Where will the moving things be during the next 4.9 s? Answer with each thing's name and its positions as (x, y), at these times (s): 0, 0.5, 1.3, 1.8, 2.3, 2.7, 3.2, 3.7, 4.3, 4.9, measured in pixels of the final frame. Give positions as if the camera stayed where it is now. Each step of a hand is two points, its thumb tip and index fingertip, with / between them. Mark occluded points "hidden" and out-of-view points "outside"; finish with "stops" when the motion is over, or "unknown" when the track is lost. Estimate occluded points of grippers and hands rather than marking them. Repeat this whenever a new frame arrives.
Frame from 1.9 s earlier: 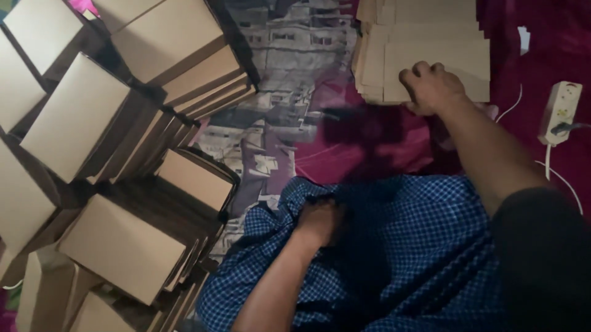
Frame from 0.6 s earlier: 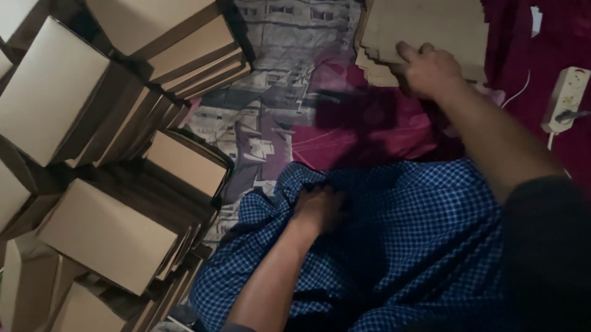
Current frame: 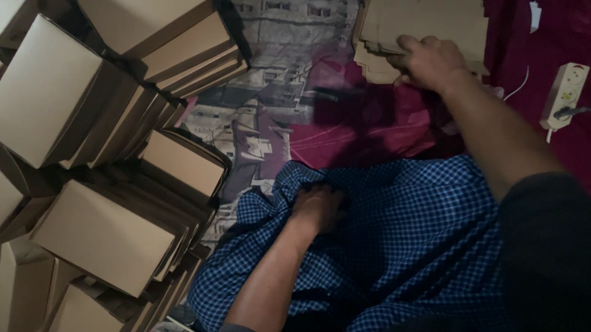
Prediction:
stack of grey-brown flat cardboard blanks: (425, 24) (425, 22) (425, 24) (428, 20) (429, 16) (436, 11) (439, 12) (441, 20) (442, 23) (463, 8)
right hand: (400, 83)/(391, 61) (410, 71)/(395, 61) (401, 82)/(394, 55) (415, 68)/(400, 52) (425, 50)/(404, 41) (440, 38)/(416, 24) (427, 55)/(423, 40) (424, 67)/(411, 54) (418, 58)/(417, 48) (422, 53)/(424, 26)

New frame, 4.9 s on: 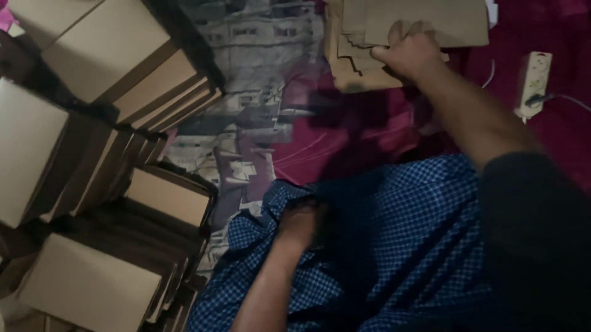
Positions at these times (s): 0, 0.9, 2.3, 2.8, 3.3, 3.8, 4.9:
stack of grey-brown flat cardboard blanks: (416, 18) (518, 23) (513, 24) (507, 24) (491, 47) stops
stack of tan flat cardboard blanks: (360, 74) (360, 74) (392, 19) (315, 68) (311, 150) (303, 160) (310, 170)
left hand: (311, 221)/(323, 214) (336, 209)/(329, 187) (357, 44)/(345, 37) (274, 80)/(248, 67) (254, 209)/(236, 193) (276, 171)/(255, 156) (283, 160)/(276, 162)
right hand: (385, 64)/(383, 38) (480, 52)/(514, 29) (474, 95)/(469, 79) (443, 106)/(452, 84) (397, 68)/(379, 59) (331, 130)/(351, 101) (344, 110)/(359, 94)

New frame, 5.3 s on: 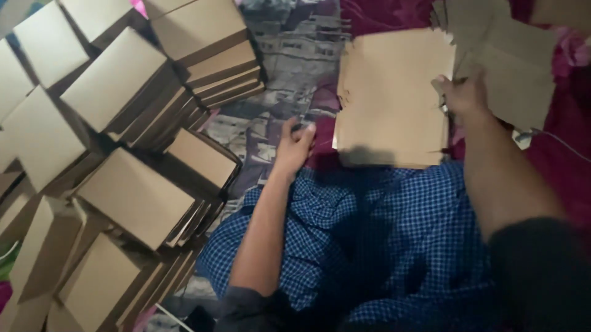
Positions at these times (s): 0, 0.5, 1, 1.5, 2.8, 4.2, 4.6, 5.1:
tan foldable cardboard box blank: hidden (395, 100) (393, 100) (372, 114) (321, 127) (359, 128) (352, 134) (338, 135)
left hand: (314, 126)/(298, 121) (310, 151)/(298, 138) (312, 159)/(300, 150) (308, 146)/(305, 127) (302, 125)/(285, 104) (346, 135)/(342, 120) (294, 123)/(294, 109) (280, 115)/(271, 92)
right hand: (436, 76)/(470, 72) (372, 144)/(371, 125) (362, 152)/(362, 145) (329, 172)/(332, 169) (350, 118)/(341, 101) (349, 113)/(352, 110) (374, 110)/(375, 81) (377, 99)/(354, 90)

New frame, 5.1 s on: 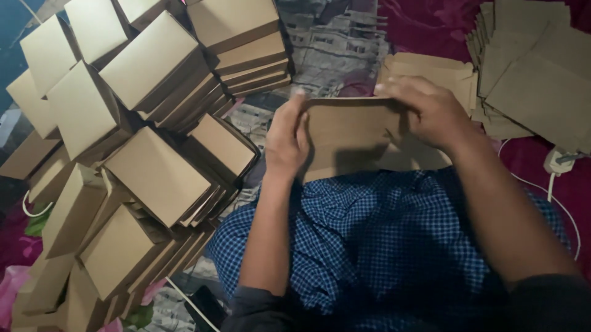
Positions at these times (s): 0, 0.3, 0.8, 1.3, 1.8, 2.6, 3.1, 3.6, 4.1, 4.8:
tan foldable cardboard box blank: (360, 136) (359, 135) (350, 127) (352, 123) (359, 146) (377, 120) (357, 116) (345, 112) stops
left hand: (302, 111)/(296, 87) (297, 116)/(307, 98) (288, 111)/(294, 96) (290, 114)/(295, 109) (356, 137)/(357, 126) (361, 133)/(353, 130) (362, 156)/(341, 128) (342, 144)/(336, 146) (337, 145)/(331, 151) (337, 146)/(328, 153)
right hand: (406, 103)/(383, 92) (410, 90)/(400, 71) (396, 100)/(398, 84) (407, 93)/(399, 78) (362, 135)/(362, 123) (373, 134)/(368, 118) (358, 136)/(359, 125) (350, 144)/(351, 131) (350, 145)/(350, 128) (346, 146)/(351, 126)

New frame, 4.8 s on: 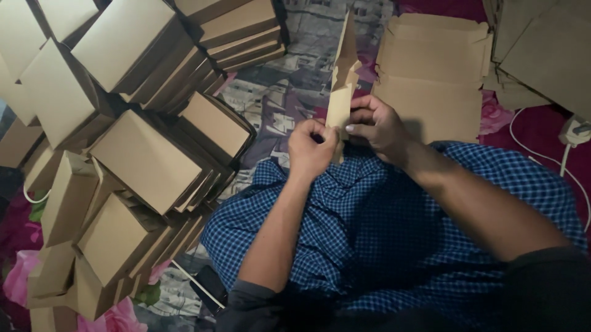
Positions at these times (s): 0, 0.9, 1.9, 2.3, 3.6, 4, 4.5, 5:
tan foldable cardboard box blank: (342, 94) (342, 94) (339, 116) (336, 112) (341, 125) (342, 125) (364, 86) (315, 102)
left hand: (334, 129)/(325, 137) (335, 129)/(327, 132) (331, 113)/(309, 87) (338, 121)/(335, 104) (334, 142)/(343, 136) (343, 143)/(346, 135) (308, 116)/(308, 115) (286, 104)/(291, 98)
right hand: (344, 128)/(349, 106) (343, 133)/(347, 108) (353, 125)/(349, 129) (354, 130)/(351, 131) (348, 135)/(348, 127) (350, 129)/(353, 120) (421, 61)/(421, 48) (361, 119)/(370, 96)

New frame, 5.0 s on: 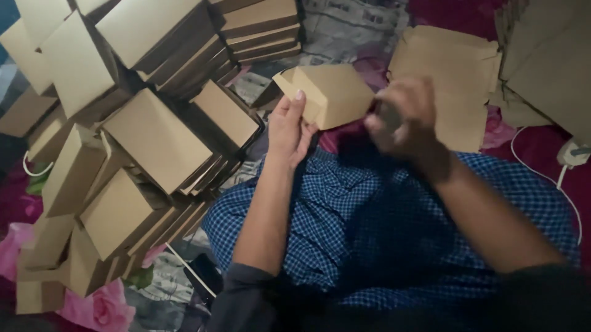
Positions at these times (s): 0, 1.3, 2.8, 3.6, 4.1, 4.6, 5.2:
tan foldable cardboard box blank: (331, 95) (349, 76) (344, 89) (342, 90) (327, 96) stops
left hand: (302, 95)/(307, 89) (344, 110)/(339, 101) (358, 117)/(359, 117) (359, 115)/(354, 109) (350, 110)/(343, 107) (354, 116)/(348, 115) (349, 114)/(342, 108)
right hand: (375, 114)/(386, 93) (370, 110)/(381, 95) (365, 107)/(392, 97) (360, 109)/(385, 99) (369, 104)/(373, 100) (358, 113)/(374, 102) (354, 152)/(370, 107)

